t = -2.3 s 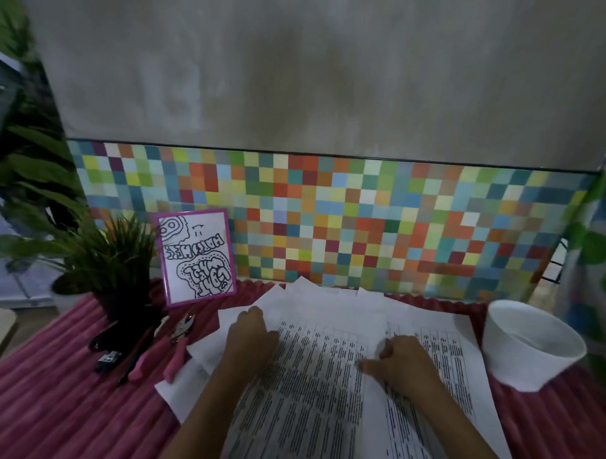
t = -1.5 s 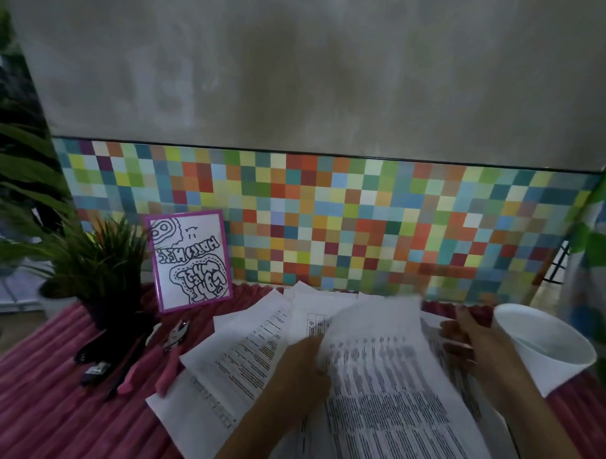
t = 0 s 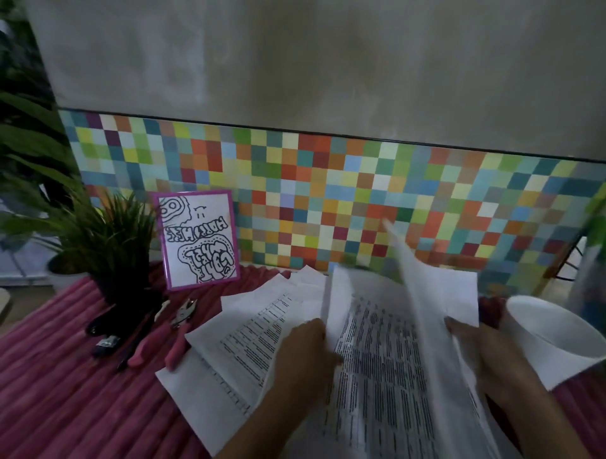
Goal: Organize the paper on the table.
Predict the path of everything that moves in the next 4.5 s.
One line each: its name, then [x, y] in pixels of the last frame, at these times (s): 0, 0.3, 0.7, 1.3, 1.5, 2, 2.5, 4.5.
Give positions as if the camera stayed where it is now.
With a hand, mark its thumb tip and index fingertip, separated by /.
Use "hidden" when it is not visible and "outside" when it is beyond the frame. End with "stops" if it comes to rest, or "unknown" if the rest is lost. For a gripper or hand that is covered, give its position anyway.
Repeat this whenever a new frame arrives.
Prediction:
stack of printed paper sheets: [417, 364] [407, 380] [418, 391] [424, 380] [404, 375] [415, 389] [402, 396] [390, 319]
left hand: [345, 350]/[328, 340] [340, 290]/[340, 298] [379, 323]/[386, 339] [339, 317]/[337, 324] [332, 296]/[343, 301] [327, 331]/[304, 315] [308, 315]/[296, 295] [293, 359]/[279, 306]
right hand: [426, 321]/[420, 319] [442, 319]/[439, 310] [454, 325]/[438, 300] [460, 316]/[448, 291] [440, 319]/[437, 302] [455, 339]/[448, 311] [434, 341]/[431, 330] [414, 326]/[417, 330]

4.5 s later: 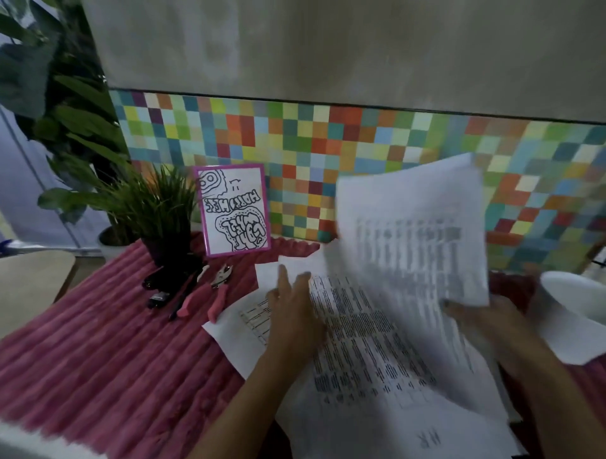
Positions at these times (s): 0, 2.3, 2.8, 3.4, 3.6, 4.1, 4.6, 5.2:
stack of printed paper sheets: [417, 289] [422, 297] [398, 296] [454, 281] [452, 278] [405, 304] [418, 313] [404, 312]
left hand: [321, 319]/[309, 272] [295, 277]/[299, 258] [352, 304]/[352, 268] [345, 319]/[297, 274] [334, 319]/[308, 300] [335, 279]/[334, 262] [298, 252]/[292, 236] [334, 282]/[332, 290]
right hand: [440, 295]/[443, 300] [442, 310]/[428, 300] [436, 292]/[447, 266] [499, 287]/[533, 251] [497, 285]/[514, 258] [445, 301]/[448, 267] [464, 307]/[453, 278] [447, 309]/[436, 292]

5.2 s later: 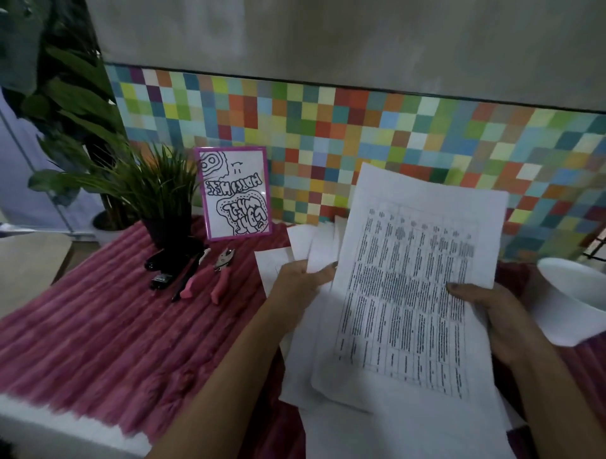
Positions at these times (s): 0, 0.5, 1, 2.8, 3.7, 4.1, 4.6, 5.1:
stack of printed paper sheets: [405, 295] [433, 203] [441, 198] [378, 295] [431, 227] [419, 233] [413, 212] [423, 212]
left hand: [338, 265]/[335, 274] [390, 174]/[301, 72] [392, 127]/[337, 96] [307, 230]/[311, 240] [376, 161]/[343, 139] [344, 208]/[345, 193] [347, 224]/[342, 206] [345, 231]/[342, 218]
right hand: [447, 292]/[437, 277] [483, 206]/[502, 162] [504, 180]/[536, 136] [412, 301]/[408, 289] [513, 191]/[513, 175] [490, 250]/[486, 235] [474, 252]/[470, 254] [470, 270]/[466, 242]

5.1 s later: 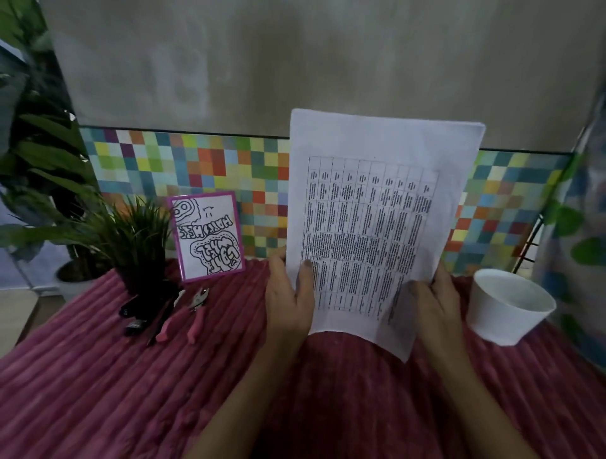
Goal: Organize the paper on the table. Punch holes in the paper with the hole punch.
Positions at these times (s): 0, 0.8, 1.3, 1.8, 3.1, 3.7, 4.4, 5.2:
stack of printed paper sheets: [365, 241] [363, 335] [352, 353] [352, 353] [352, 333] [347, 345] [342, 336] [342, 345]
pink-handled hole punch: [190, 313] [190, 313] [190, 313] [207, 287] [364, 274] [351, 269] [334, 238] [339, 239]
left hand: [305, 262]/[301, 252] [301, 333]/[304, 320] [291, 368]/[283, 355] [209, 290]/[201, 288] [317, 282]/[320, 273] [312, 271]/[319, 273] [314, 268]/[316, 266] [319, 268]/[318, 272]
right hand: [413, 286]/[404, 263] [430, 375]/[423, 333] [418, 408]/[408, 371] [351, 348]/[339, 324] [385, 248]/[358, 255] [354, 239]/[339, 247] [355, 209]/[340, 214] [358, 212]/[345, 218]

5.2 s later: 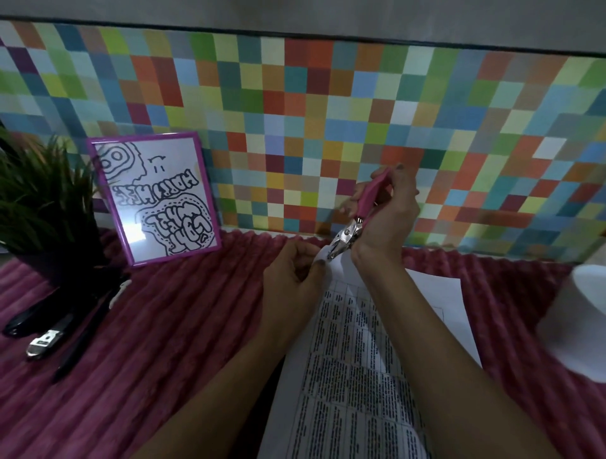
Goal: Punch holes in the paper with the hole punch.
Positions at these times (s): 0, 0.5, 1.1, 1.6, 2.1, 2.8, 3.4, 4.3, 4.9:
stack of printed paper sheets: [355, 374] [357, 373] [369, 379] [369, 377] [369, 379] [376, 383] [378, 387] [379, 393] [378, 380]
pink-handled hole punch: [360, 218] [356, 219] [418, 230] [421, 232] [418, 231] [423, 238] [419, 236] [427, 240] [440, 223]
left hand: [325, 254]/[323, 259] [324, 257]/[324, 262] [319, 252]/[322, 256] [320, 251]/[318, 259] [341, 267]/[342, 279] [339, 265]/[341, 279] [342, 266]/[345, 277] [345, 268]/[347, 276] [333, 262]/[338, 271]
right hand: [390, 168]/[369, 178] [376, 166]/[356, 175] [434, 182]/[419, 191] [439, 184]/[425, 194] [431, 180]/[416, 190] [430, 215]/[427, 192] [432, 192]/[429, 189] [431, 201]/[432, 199] [458, 183]/[462, 181]

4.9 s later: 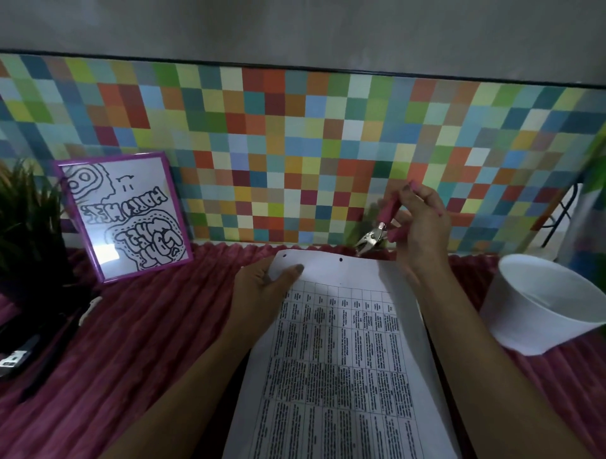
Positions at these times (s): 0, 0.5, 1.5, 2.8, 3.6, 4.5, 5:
stack of printed paper sheets: [341, 371] [342, 378] [341, 380] [342, 376] [343, 365] [340, 339] [353, 333]
pink-handled hole punch: [383, 225] [396, 227] [418, 241] [418, 238] [401, 227] [414, 223] [417, 223]
left hand: [297, 266]/[301, 274] [301, 267]/[303, 278] [305, 269]/[306, 269] [301, 268]/[292, 290] [310, 272]/[316, 265] [391, 251]/[393, 234] [383, 254]/[384, 260]
right hand: [400, 190]/[403, 188] [412, 185]/[402, 188] [443, 183]/[422, 198] [427, 197]/[428, 204] [386, 184]/[388, 174] [421, 181]/[423, 176] [427, 179]/[427, 170]

